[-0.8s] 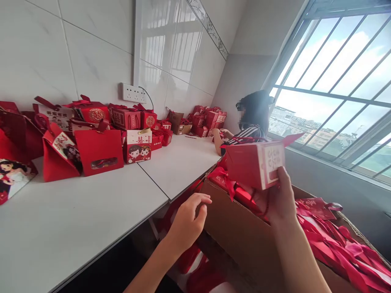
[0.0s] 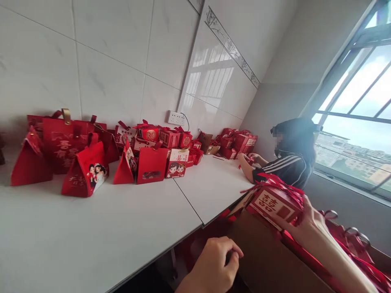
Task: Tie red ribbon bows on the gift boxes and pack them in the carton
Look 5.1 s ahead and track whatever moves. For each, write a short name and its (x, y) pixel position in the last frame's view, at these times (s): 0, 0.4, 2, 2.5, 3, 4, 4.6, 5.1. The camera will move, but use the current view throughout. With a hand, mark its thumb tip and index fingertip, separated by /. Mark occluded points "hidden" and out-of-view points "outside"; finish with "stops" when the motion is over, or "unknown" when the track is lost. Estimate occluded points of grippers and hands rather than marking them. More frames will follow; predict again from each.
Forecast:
red gift box with double-happiness panel and cord handles: (275, 207) hidden (257, 205) stops
red gift box with ribbon bow and round gold emblem: (192, 158) (192, 158) (192, 158) (194, 157) (207, 148) (119, 210) (121, 212) (118, 214)
left hand: (235, 254)/(245, 260) (152, 216)/(152, 217) (228, 226)/(229, 217) (225, 225)/(229, 214) (210, 242)/(212, 242) (110, 198)/(113, 189) (110, 196)/(119, 198) (118, 201)/(122, 199)
right hand: (275, 212)/(297, 191) (173, 190)/(173, 183) (196, 147)/(194, 147) (184, 158)/(190, 156) (199, 151)/(211, 147) (134, 179)/(138, 191) (140, 196)/(147, 196) (139, 207)/(148, 201)

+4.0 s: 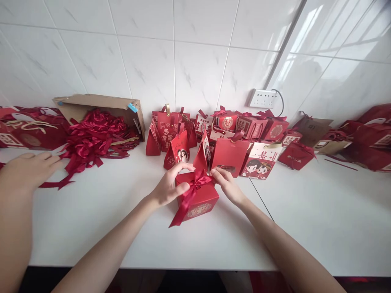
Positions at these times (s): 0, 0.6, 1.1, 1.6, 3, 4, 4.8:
red gift box with ribbon bow and round gold emblem: (197, 196) (198, 199) (196, 201) (198, 202) (199, 206) (198, 198) (195, 198)
left hand: (191, 184)/(193, 174) (190, 180)/(197, 184) (196, 188)/(199, 186) (195, 183)/(196, 186) (194, 185)/(200, 192) (191, 181)/(178, 189) (191, 179)/(178, 190)
right hand: (210, 169)/(213, 182) (215, 189)/(222, 192) (215, 203)/(223, 198) (215, 191)/(224, 202) unknown

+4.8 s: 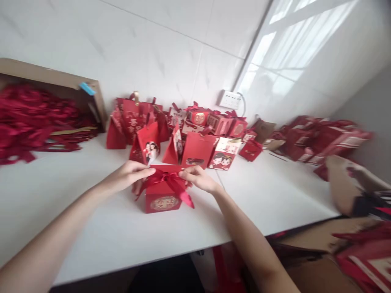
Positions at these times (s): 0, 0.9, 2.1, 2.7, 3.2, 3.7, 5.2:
red gift box with ribbon bow and round gold emblem: (163, 191) (166, 191) (169, 189) (170, 191) (175, 169) (189, 157) (173, 171)
right hand: (180, 173)/(188, 185) (181, 179)/(192, 187) (183, 177)/(194, 183) (189, 164)/(190, 177) (189, 169)/(183, 154) (206, 153)/(186, 153) (184, 171)/(187, 153)

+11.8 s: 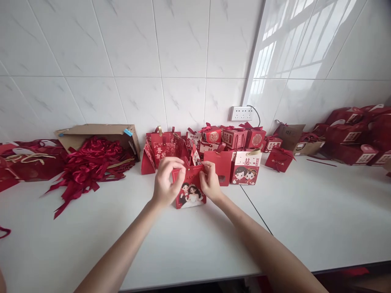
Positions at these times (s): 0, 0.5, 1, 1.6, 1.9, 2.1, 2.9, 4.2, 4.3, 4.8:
triangular red gift box with bride and groom picture: (190, 189) (192, 198) (187, 202) stops
left hand: (185, 173)/(183, 176) (189, 195)/(194, 179) (185, 180)/(184, 177) (185, 180)/(187, 181) (185, 183)/(192, 177) (184, 182)/(192, 176) (185, 182)/(192, 176) (184, 184)/(192, 169) (184, 184)/(192, 170) (186, 182)/(190, 173)
right hand: (201, 170)/(202, 164) (184, 191)/(191, 170) (194, 182)/(197, 171) (189, 186)/(199, 182) (190, 185)/(193, 182) (190, 184)/(191, 181) (191, 183)/(191, 181) (192, 184)/(187, 183) (193, 184)/(186, 184) (193, 184)/(193, 176)

